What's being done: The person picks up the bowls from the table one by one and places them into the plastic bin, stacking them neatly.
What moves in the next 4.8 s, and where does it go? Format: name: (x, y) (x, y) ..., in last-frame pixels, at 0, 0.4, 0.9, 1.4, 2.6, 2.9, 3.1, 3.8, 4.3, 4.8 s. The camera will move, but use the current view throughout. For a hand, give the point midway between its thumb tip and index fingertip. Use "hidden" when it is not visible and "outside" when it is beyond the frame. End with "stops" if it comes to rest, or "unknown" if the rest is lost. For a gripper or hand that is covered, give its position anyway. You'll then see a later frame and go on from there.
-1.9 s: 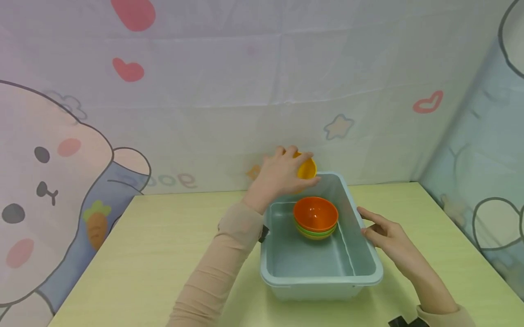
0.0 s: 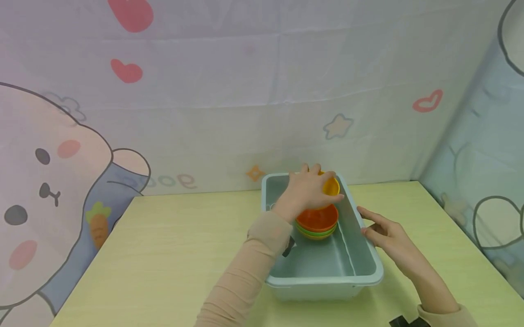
yellow plastic bowl: (318, 189) (318, 192) (319, 199) (317, 205) (317, 209) stops
left hand: (332, 183) (332, 186) (334, 194) (333, 200) unknown
right hand: (351, 214) (352, 213) (352, 213) (351, 214) (352, 214) (351, 214) (352, 214) (353, 213) (349, 206) (351, 203)

